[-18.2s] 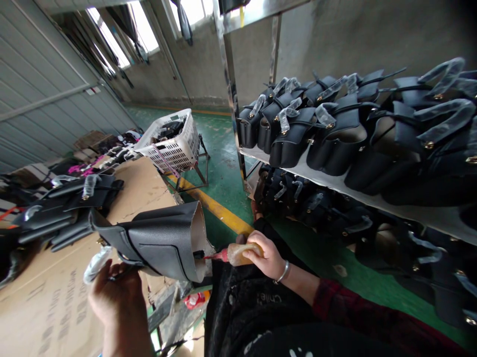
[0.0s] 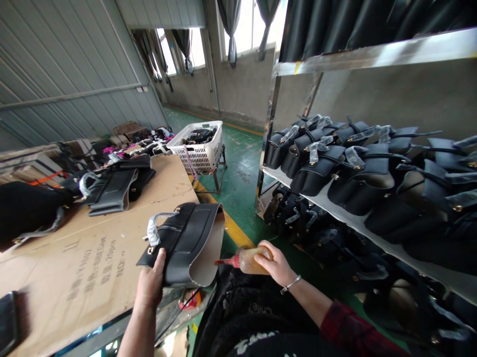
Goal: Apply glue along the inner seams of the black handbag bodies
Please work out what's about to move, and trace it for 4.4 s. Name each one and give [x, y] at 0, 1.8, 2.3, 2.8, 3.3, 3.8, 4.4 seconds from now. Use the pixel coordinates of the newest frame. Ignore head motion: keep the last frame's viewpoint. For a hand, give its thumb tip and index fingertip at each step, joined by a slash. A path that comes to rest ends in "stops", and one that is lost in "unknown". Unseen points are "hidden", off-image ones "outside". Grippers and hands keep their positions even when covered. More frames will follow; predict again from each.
black handbag body: [186, 243] [189, 241] [186, 238] [183, 235] stops
glue squeeze bottle with red nozzle: [249, 261] hidden [272, 252] [278, 249] [261, 241] [252, 238] [256, 240]
left hand: [163, 248]/[167, 257] [153, 218]/[149, 223] unknown

